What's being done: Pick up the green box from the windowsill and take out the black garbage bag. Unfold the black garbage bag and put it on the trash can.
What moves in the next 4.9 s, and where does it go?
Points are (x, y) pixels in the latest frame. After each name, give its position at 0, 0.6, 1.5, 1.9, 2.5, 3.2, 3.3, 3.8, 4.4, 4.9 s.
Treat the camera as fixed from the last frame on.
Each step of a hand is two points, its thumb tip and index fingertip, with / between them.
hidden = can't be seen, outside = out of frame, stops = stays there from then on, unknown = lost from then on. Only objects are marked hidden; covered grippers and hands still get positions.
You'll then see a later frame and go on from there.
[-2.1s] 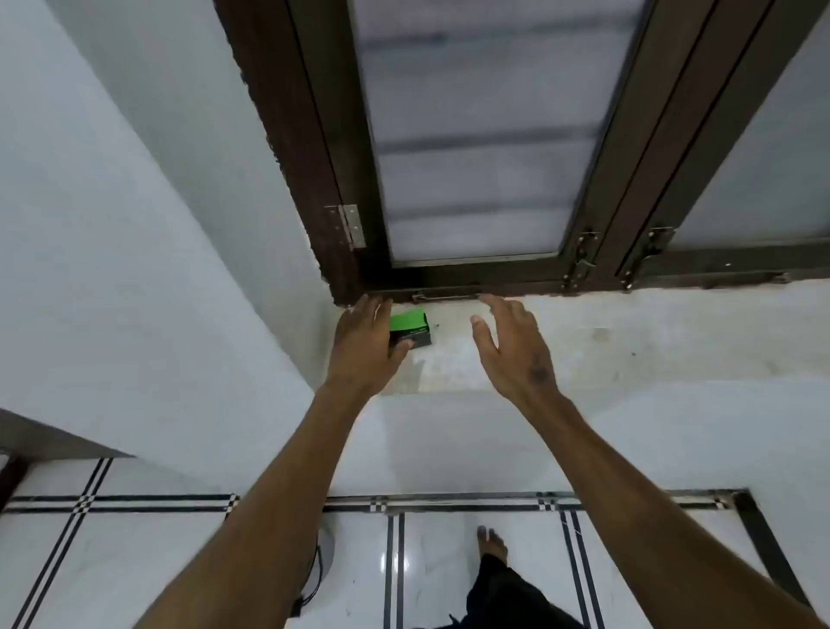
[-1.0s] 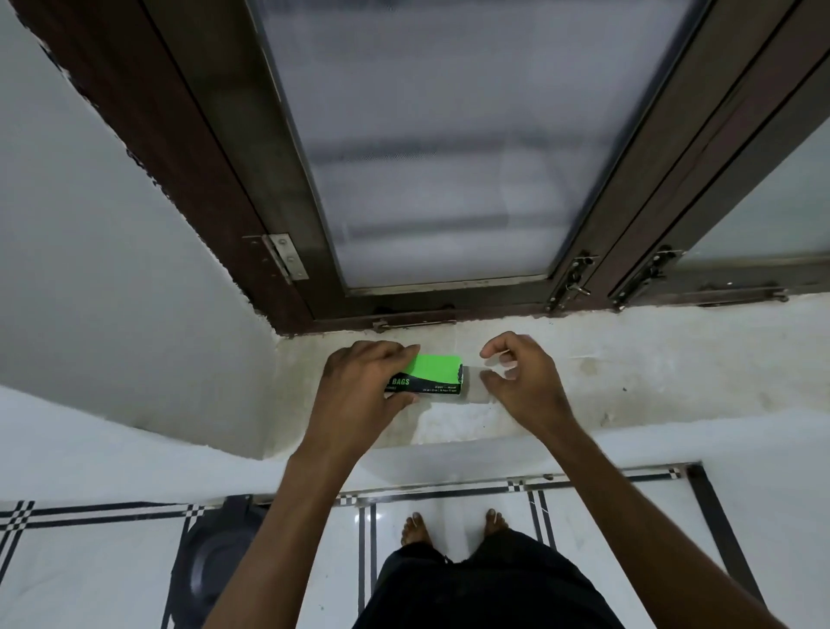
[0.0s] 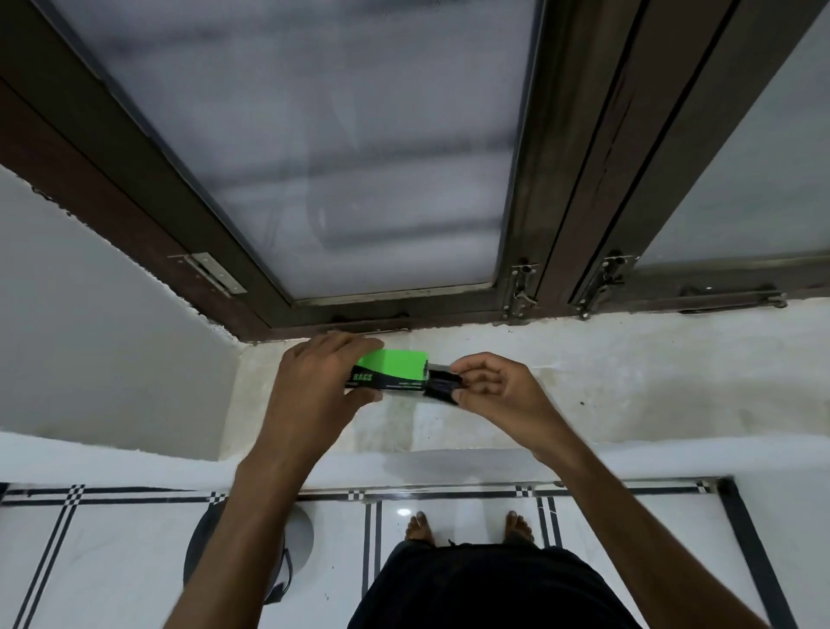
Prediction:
green garbage bag box: (380, 370) (331, 379) stops
roll of black garbage bags: (441, 385) (463, 396) (448, 392) (478, 402) (538, 394) (514, 402) (518, 401) (524, 398) (476, 379) (516, 362)
black garbage bag: hidden hidden (530, 374) (610, 377) (709, 364) (686, 377) (689, 376) (723, 379) (760, 381) (708, 384)
left hand: (373, 399)/(376, 347) (421, 411)/(426, 413) (479, 372)/(479, 365) (511, 374)/(509, 373) (555, 373)/(566, 373) (547, 377)/(543, 380) (541, 381)/(540, 379) (549, 381)/(549, 364) (491, 352)/(491, 341) (503, 342)/(508, 335)
right hand: (455, 398)/(451, 370) (478, 382)/(471, 385) (596, 344)/(580, 352) (741, 353)/(727, 348) (582, 351)/(570, 328) (624, 358)/(638, 359) (637, 362)/(649, 360) (565, 378)/(557, 365) (624, 342)/(625, 350) (568, 363)/(576, 320)

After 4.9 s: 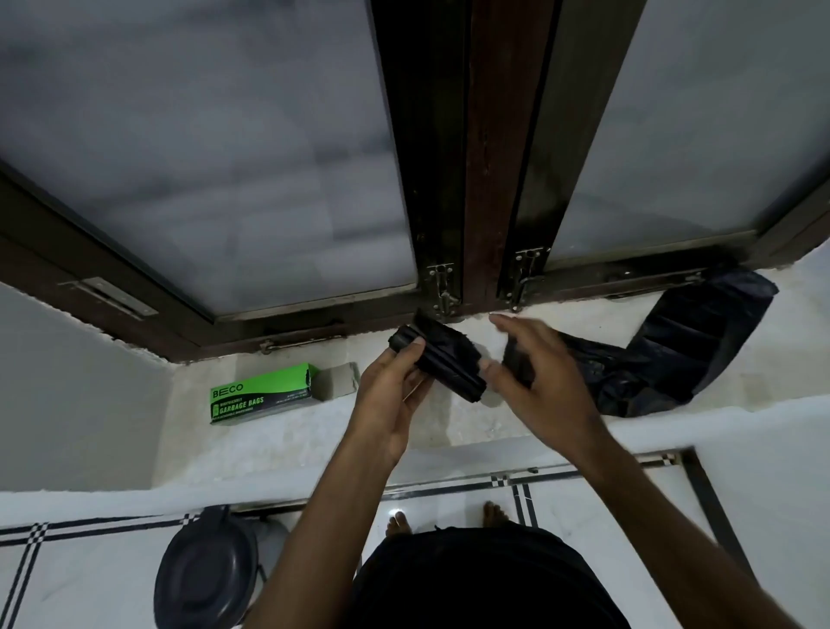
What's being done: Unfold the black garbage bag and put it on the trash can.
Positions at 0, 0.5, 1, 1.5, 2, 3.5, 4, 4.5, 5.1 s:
green garbage bag box: (262, 393) (262, 393) (269, 389) (279, 385) (287, 377) (247, 400) stops
roll of black garbage bags: (438, 362) (386, 364) (350, 373) hidden hidden hidden hidden hidden hidden
black garbage bag: (655, 363) (655, 363) (655, 363) (655, 363) (655, 363) (655, 363) (632, 366) (618, 471) outside
left hand: (424, 344)/(430, 336) (365, 368)/(359, 346) (281, 418)/(263, 366) (293, 406)/(273, 366) (301, 401)/(278, 360) (368, 376)/(376, 365) (585, 382)/(596, 377) (651, 407)/(654, 419) outside
right hand: (485, 359)/(493, 315) (417, 386)/(412, 355) (376, 369)/(370, 354) (364, 346)/(354, 333) (327, 360)/(327, 339) (536, 319)/(526, 311) (726, 297)/(761, 288) (672, 403)/(707, 404) outside

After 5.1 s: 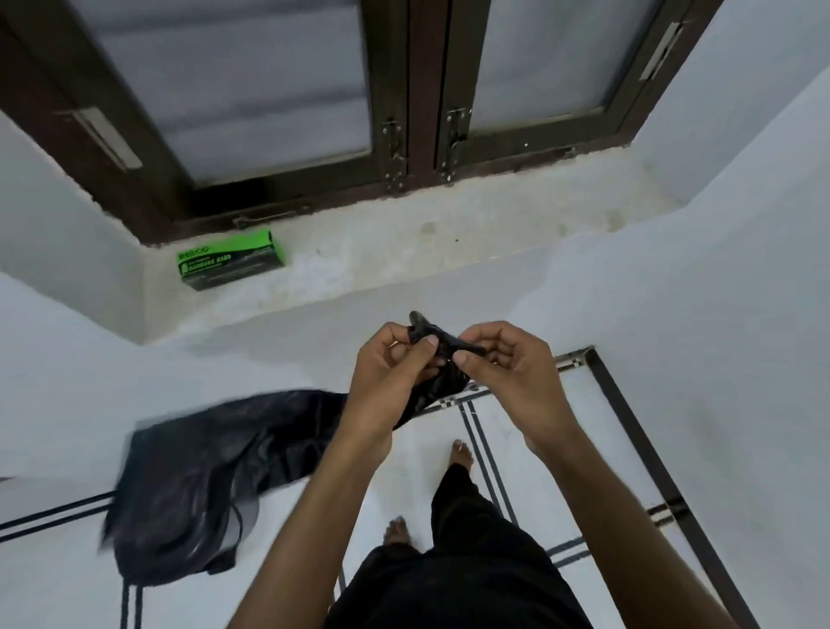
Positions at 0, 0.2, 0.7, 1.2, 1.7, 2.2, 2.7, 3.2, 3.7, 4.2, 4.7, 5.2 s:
black garbage bag: (279, 441) (220, 598) (399, 628) outside outside outside outside outside outside outside outside outside
left hand: (430, 337)/(430, 343) (413, 394)/(418, 387) (379, 574)/(374, 576) outside outside outside outside outside outside outside outside outside
right hand: (456, 357)/(461, 342) (434, 414)/(453, 417) (439, 532)/(436, 521) outside outside outside outside (55, 610)/outside outside outside (52, 555)/(55, 534) (80, 569)/(78, 540)

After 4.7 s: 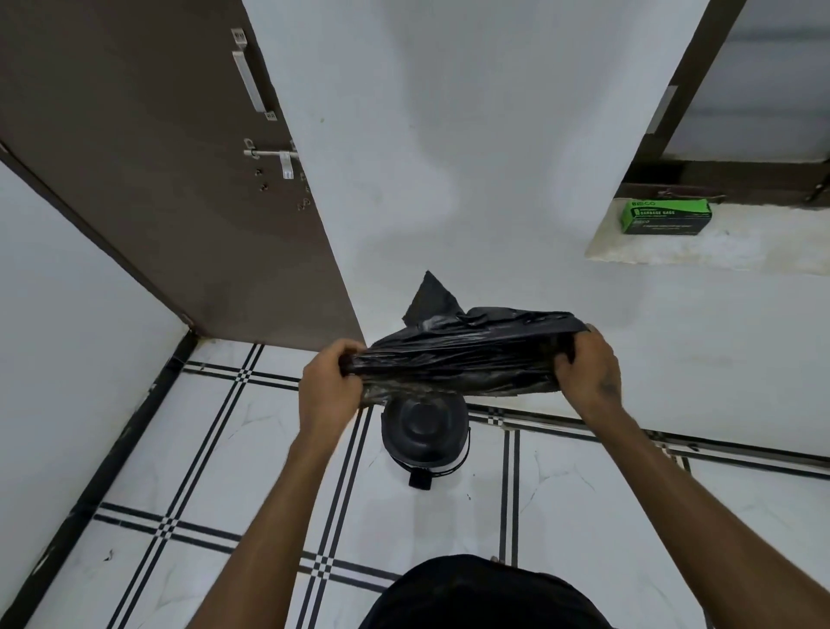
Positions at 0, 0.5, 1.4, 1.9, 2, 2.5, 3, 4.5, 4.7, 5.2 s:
black garbage bag: (460, 350) (457, 367) (439, 350) (447, 457) (445, 442) (420, 424) (375, 469) (376, 442) (382, 448) (411, 417)
left hand: (345, 378)/(366, 353) (356, 356)/(365, 353) (347, 337)/(362, 307) (324, 460)/(342, 446) (332, 430)/(350, 416) (298, 469)/(310, 432) (259, 470)/(274, 462) (272, 430)/(283, 420) (281, 421)/(283, 416) (333, 385)/(352, 383)
right hand: (568, 352)/(565, 342) (572, 371)/(553, 358) (535, 333)/(523, 308) (539, 438)/(535, 432) (538, 410)/(534, 402) (527, 440)/(517, 424) (471, 422)/(472, 424) (470, 425)/(464, 423) (476, 442)/(464, 441) (487, 407)/(486, 397)

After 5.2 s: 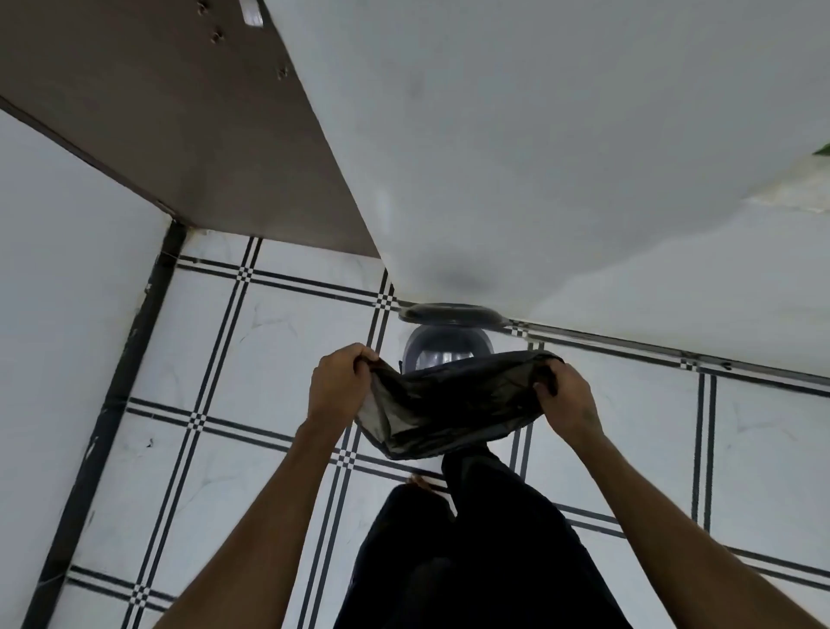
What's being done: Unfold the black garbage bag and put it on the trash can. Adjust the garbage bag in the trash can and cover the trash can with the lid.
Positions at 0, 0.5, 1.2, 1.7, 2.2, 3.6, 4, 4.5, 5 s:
black garbage bag: (451, 403) (446, 383) (443, 366) (449, 346) (450, 349) (447, 351) stops
left hand: (354, 366)/(378, 362) (377, 358)/(391, 350) (391, 355)/(395, 350) (402, 323)/(404, 323) (400, 350)/(407, 343) (414, 362)/(407, 361) (408, 381)/(393, 360) (406, 388)/(406, 388) (410, 392)/(407, 384)
right hand: (543, 390)/(542, 373) (525, 383)/(521, 368) (497, 374)/(494, 361) (497, 345)/(491, 334) (497, 364)/(486, 357) (497, 385)/(490, 387) (495, 383)/(497, 379) (491, 390)/(491, 386) (489, 392)/(489, 383)

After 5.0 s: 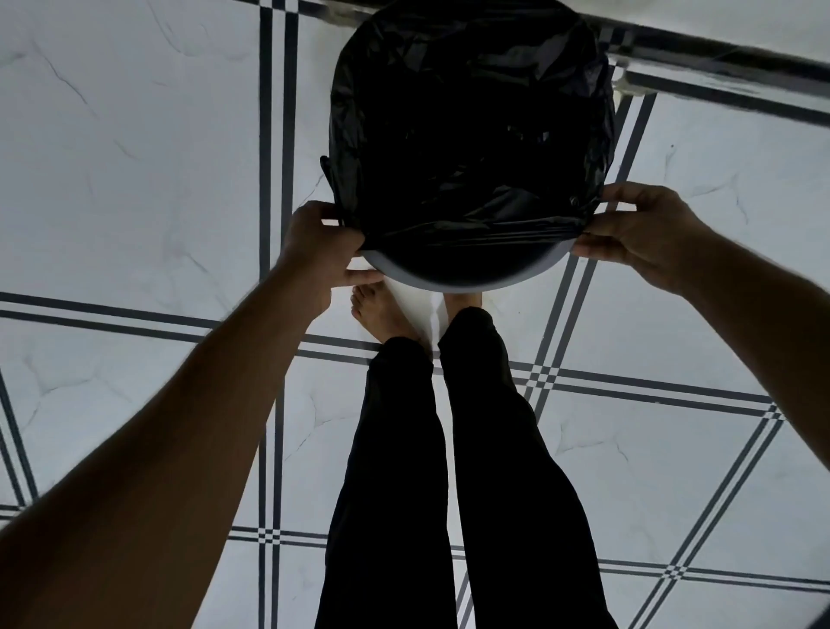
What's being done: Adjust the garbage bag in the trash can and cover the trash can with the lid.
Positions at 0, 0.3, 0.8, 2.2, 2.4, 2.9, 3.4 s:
black garbage bag: (472, 126) (472, 130) (471, 137) (471, 149) (469, 155) stops
left hand: (366, 239)/(357, 217) (363, 244)/(348, 211) (360, 239)/(336, 203) (376, 263)/(348, 250) (372, 263)/(369, 249) (383, 275)/(387, 272) (384, 281)/(388, 274)
right hand: (577, 229)/(579, 204) (574, 240)/(580, 212) (572, 242)/(579, 219) (579, 276)/(574, 272) (583, 263)/(570, 262) (570, 250)/(579, 258) (552, 258)/(557, 250)

